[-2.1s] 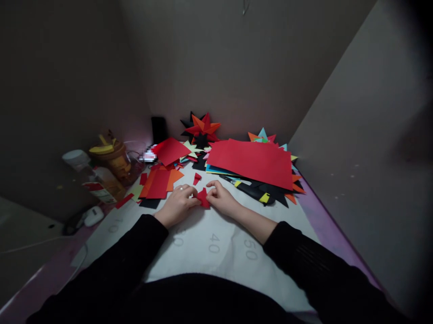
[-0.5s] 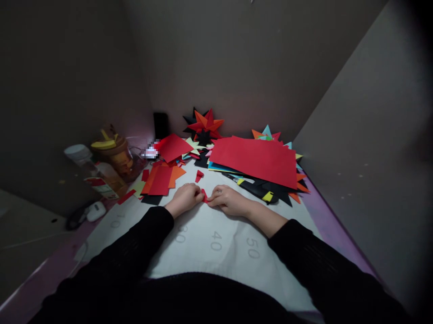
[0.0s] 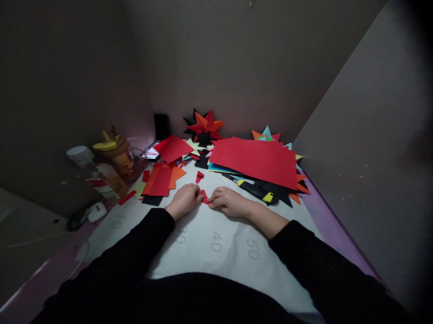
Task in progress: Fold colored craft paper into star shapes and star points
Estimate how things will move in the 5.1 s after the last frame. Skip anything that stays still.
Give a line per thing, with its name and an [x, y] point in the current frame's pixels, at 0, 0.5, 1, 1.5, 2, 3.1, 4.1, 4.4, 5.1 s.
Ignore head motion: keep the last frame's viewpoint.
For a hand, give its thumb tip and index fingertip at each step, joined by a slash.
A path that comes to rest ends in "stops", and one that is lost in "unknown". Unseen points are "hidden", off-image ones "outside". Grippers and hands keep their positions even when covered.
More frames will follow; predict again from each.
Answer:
left hand: [202, 196]/[199, 197] [199, 194]/[205, 196] [197, 200]/[203, 202] [200, 197]/[197, 192] [200, 193]/[197, 196] [208, 196]/[200, 184] [204, 193]/[200, 191] [203, 195]/[200, 194] [208, 197]/[200, 196]
right hand: [215, 206]/[208, 210] [216, 208]/[210, 212] [220, 208]/[213, 211] [214, 206]/[205, 208] [214, 196]/[208, 191] [209, 192]/[212, 186] [207, 193]/[207, 195] [207, 198]/[210, 195] [209, 194]/[211, 193]

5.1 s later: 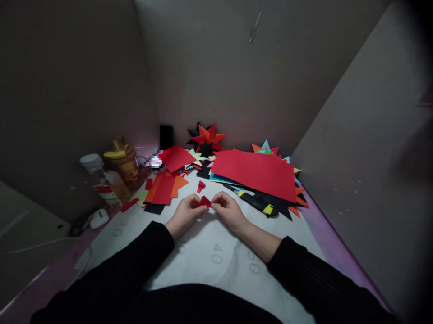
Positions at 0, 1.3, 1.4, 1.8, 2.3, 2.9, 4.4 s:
small folded red paper: [204, 202] [200, 202] [200, 202] [202, 203] [213, 202] stops
left hand: [210, 207]/[202, 206] [204, 200]/[202, 204] [205, 201]/[203, 203] [204, 207]/[200, 190] [208, 206]/[207, 203] [206, 203]/[205, 205] [210, 207]/[207, 207]
right hand: [211, 204]/[213, 203] [211, 206]/[212, 202] [210, 206]/[210, 202] [207, 210]/[209, 212] [210, 205]/[212, 203] stops

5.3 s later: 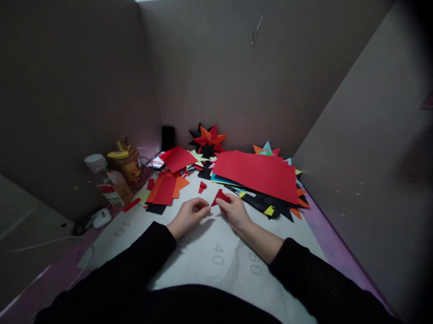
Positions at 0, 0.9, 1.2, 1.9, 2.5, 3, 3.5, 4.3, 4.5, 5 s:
small folded red paper: [220, 197] [221, 201] [215, 199] [208, 202] [205, 205] [207, 204] [209, 201] [210, 198] [210, 197] [209, 200]
left hand: [210, 208]/[210, 209] [212, 211]/[209, 216] [210, 209]/[208, 213] [210, 208]/[204, 214] [211, 208]/[204, 201] [206, 203]/[199, 201] [206, 206]/[207, 204] [208, 205]/[207, 205] [208, 205]/[206, 205] [211, 207]/[204, 197]
right hand: [216, 199]/[219, 202] [212, 205]/[216, 207] [214, 202]/[215, 196] [211, 206]/[213, 210] [213, 206]/[210, 204] [214, 209]/[208, 208] [212, 208]/[210, 205] [213, 202]/[213, 203] [212, 201]/[212, 202] [213, 204]/[219, 202]

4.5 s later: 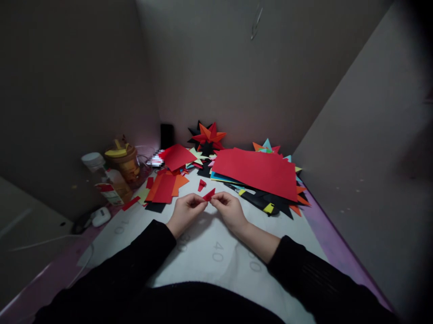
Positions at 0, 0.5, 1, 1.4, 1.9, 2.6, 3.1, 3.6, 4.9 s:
small folded red paper: [209, 195] [208, 199] [206, 208] [203, 198] [207, 200] [211, 201] [211, 205] [208, 198] [209, 206]
left hand: [207, 203]/[205, 204] [210, 205]/[203, 195] [211, 210]/[206, 202] [204, 198]/[196, 194] [209, 202]/[206, 195] [206, 202]/[206, 200] [206, 204]/[208, 202] [200, 197]/[201, 195] [208, 203]/[209, 207]

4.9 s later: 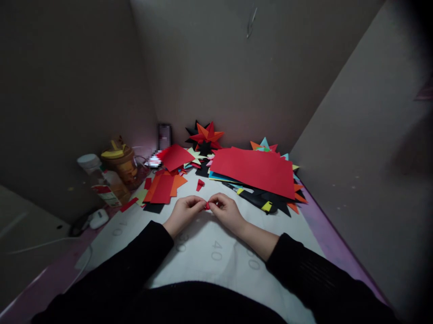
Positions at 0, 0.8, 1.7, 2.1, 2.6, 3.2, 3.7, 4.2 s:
left hand: [206, 202]/[207, 207] [206, 203]/[208, 208] [203, 201]/[204, 206] [205, 203]/[205, 206] [209, 204]/[202, 198] [207, 209]/[201, 199] [200, 198]/[193, 192] [207, 206]/[203, 213]
right hand: [210, 203]/[208, 206] [211, 204]/[209, 205] [211, 203]/[210, 205] [210, 204]/[212, 202] [210, 203]/[214, 199] [209, 206]/[206, 204] [208, 206]/[207, 210] [208, 204]/[208, 208]

